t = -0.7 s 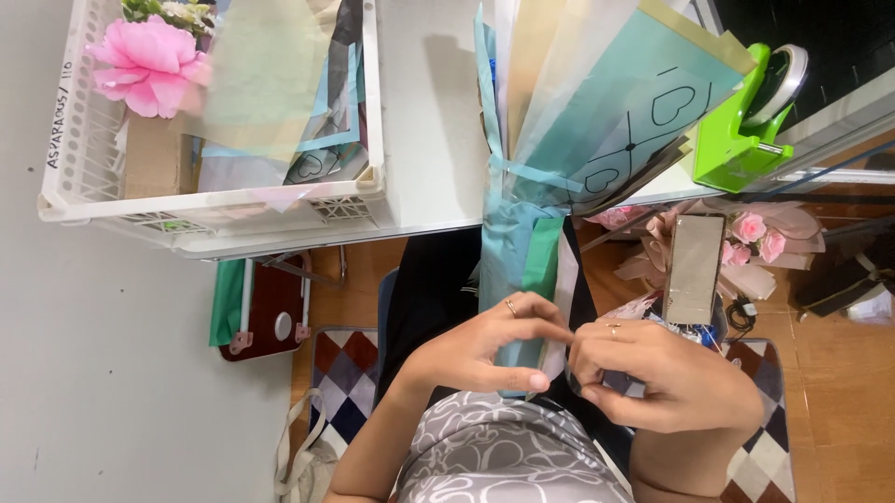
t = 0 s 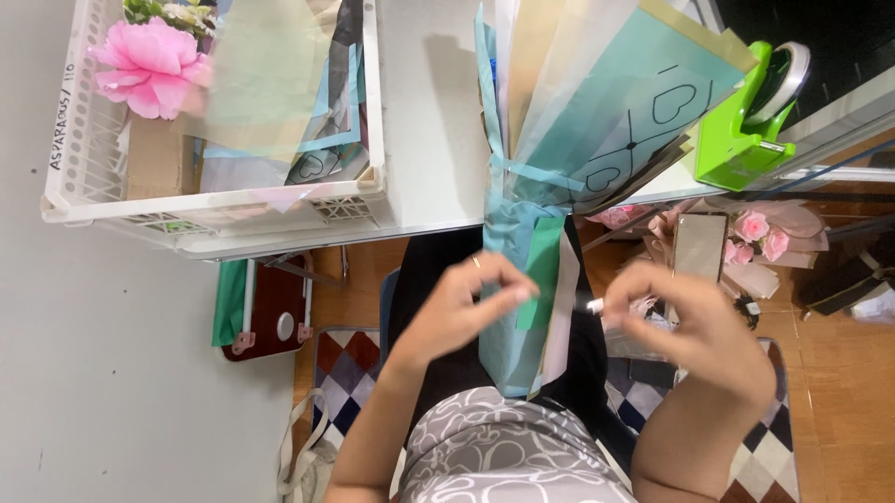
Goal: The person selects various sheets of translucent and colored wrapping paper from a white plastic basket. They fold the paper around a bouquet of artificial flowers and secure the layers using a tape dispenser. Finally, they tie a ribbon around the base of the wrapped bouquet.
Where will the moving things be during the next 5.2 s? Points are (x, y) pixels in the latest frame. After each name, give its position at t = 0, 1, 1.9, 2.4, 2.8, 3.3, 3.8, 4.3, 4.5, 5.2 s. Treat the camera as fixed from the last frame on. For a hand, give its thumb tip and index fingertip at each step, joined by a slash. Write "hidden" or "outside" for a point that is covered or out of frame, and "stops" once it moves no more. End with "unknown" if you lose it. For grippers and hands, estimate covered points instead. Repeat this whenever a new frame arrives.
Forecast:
strip of clear tape: (568, 299) (535, 218) (522, 216) (524, 217) (527, 219) (534, 217) (525, 214) stops
left hand: (527, 293)/(535, 294) (499, 228)/(502, 232) (484, 216)/(493, 222) (485, 214)/(492, 221) (489, 217)/(497, 224) (498, 219)/(505, 224) (498, 215)/(498, 221) (498, 214)/(490, 224) stops
right hand: (608, 319)/(603, 318) (569, 225)/(606, 220) (551, 233)/(558, 213) (561, 226)/(560, 211) (563, 231)/(560, 209) (573, 222)/(557, 202) (550, 232)/(559, 205) stops

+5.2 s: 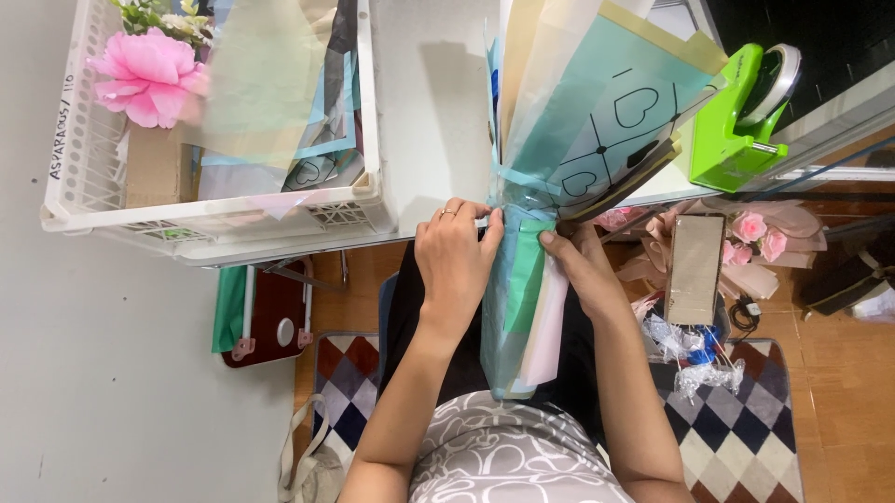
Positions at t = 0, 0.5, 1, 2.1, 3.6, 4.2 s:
bouquet wrapped in blue and pastel paper: (545, 170) (546, 171) (547, 172) (794, 299) (728, 434) (728, 434)
left hand: (496, 214)/(488, 217) (490, 209)/(472, 207) (488, 204)/(473, 205) (755, 269)/(768, 233) (704, 277)/(689, 278) (657, 261)/(646, 263)
right hand: (545, 233)/(556, 208) (547, 233)/(557, 209) (547, 234)/(558, 210) (685, 315)/(702, 287) (696, 326)/(678, 318) (704, 319)/(696, 317)

